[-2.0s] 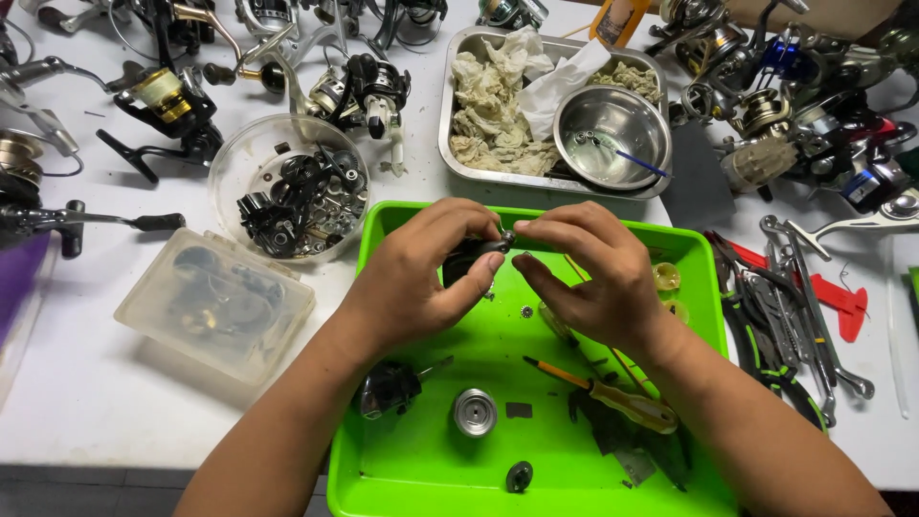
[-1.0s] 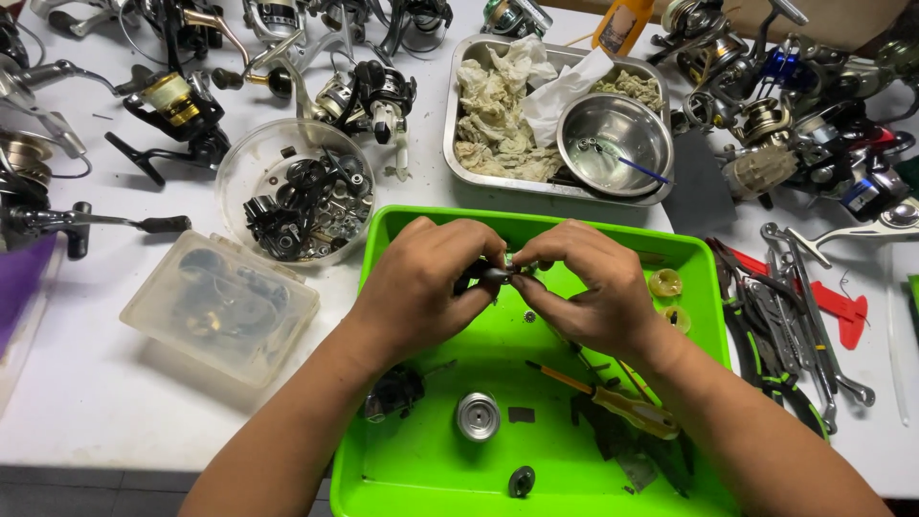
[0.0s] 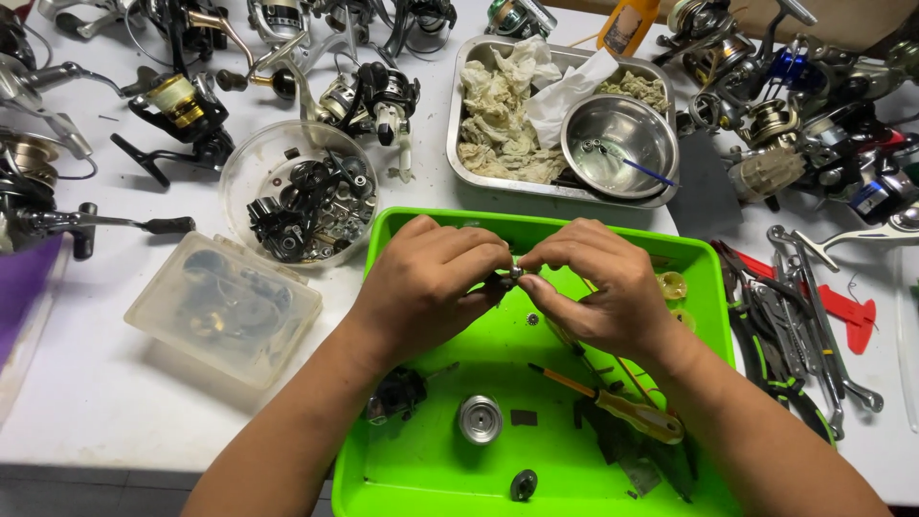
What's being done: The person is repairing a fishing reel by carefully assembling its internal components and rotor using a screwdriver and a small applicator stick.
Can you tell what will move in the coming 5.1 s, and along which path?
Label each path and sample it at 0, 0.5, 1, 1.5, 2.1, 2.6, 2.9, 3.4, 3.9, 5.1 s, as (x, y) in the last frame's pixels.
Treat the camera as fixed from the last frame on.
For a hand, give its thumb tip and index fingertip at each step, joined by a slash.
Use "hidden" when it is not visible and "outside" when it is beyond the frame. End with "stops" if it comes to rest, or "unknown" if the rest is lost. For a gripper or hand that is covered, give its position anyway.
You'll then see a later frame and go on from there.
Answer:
black reel rotor with wire bail: (485, 280) (483, 279) (481, 281) (479, 282) (477, 281) (473, 279) (471, 278) (445, 249) (437, 241) (442, 237)
small metal line roller: (515, 271) (520, 276) (518, 275) (518, 274) (516, 272) (513, 266) (511, 264) (473, 221) (459, 216) (468, 223)
left hand: (504, 271)/(504, 263) (515, 287)/(518, 263) (522, 293)/(527, 268) (521, 295)/(523, 269) (516, 287)/(522, 261) (513, 284)/(516, 257) (510, 279)/(514, 255) (484, 238)/(469, 215) (466, 235)/(451, 213) (474, 239)/(462, 216)
right hand: (521, 273)/(519, 265) (531, 283)/(522, 267) (533, 279)/(525, 263) (531, 280)/(526, 264) (530, 274)/(525, 271) (528, 276)/(522, 268) (527, 275)/(521, 272) (568, 211)/(570, 188) (505, 152)/(500, 125) (497, 109)/(505, 112)

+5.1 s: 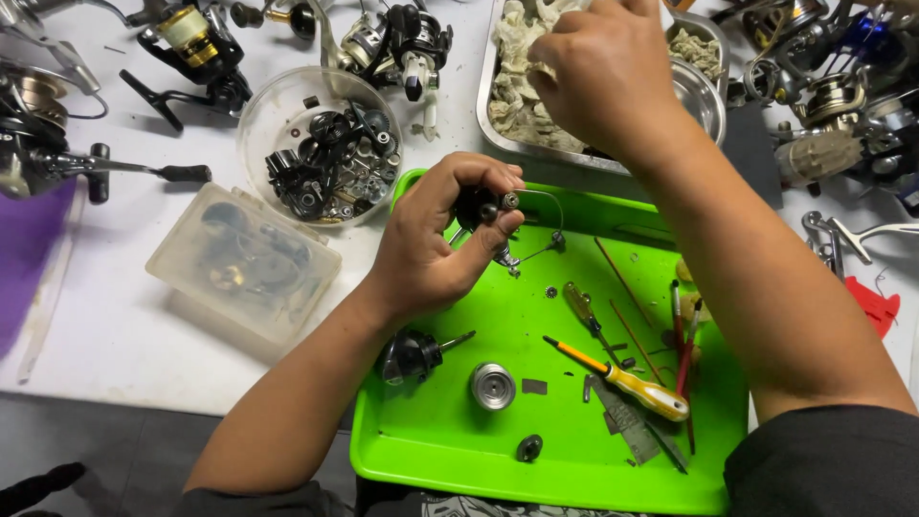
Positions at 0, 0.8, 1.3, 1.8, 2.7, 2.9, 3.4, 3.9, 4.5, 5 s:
black reel rotor with wire bail: (481, 213) (466, 198) (474, 204) (489, 233) (519, 265) stops
small metal line roller: (510, 200) (491, 176) (501, 182) (533, 219) (557, 256) (558, 258) (563, 258) (567, 256) (571, 255) (561, 257)
left hand: (515, 217)/(504, 191) (495, 194)/(481, 168) (507, 199)/(495, 176) (536, 237)/(523, 213) (552, 265)/(545, 249) stops
right hand: (539, 65)/(547, 68) (535, 261)/(530, 250) (527, 270)/(524, 256) (589, 211)/(585, 201) (556, 259)/(564, 253) (558, 259)/(566, 254) (563, 259)/(571, 256) (567, 258)/(573, 255) (569, 258)/(579, 253) (562, 259)/(572, 256)

